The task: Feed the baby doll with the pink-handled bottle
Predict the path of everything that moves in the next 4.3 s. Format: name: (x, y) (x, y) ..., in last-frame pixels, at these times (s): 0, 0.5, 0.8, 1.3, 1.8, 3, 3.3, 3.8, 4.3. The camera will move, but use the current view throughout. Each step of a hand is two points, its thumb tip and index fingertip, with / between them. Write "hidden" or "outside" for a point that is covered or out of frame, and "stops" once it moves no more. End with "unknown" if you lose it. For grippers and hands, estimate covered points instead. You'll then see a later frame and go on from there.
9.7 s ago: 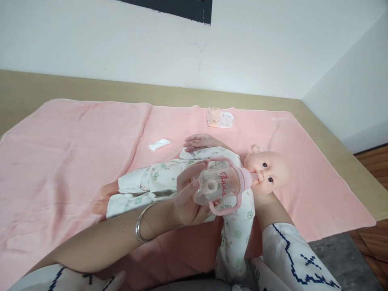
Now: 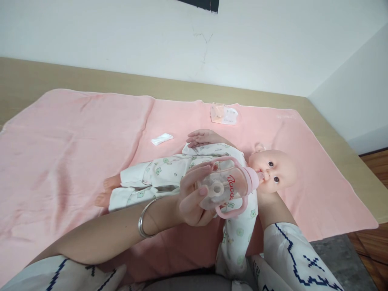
right hand: (193, 141)/(188, 137) (194, 141)/(188, 137) (194, 141)/(188, 137) (199, 138)/(188, 137) (237, 165)/(214, 171) (237, 164)/(221, 180) (243, 167)/(232, 184) (244, 174)/(233, 189) (244, 173)/(230, 189)

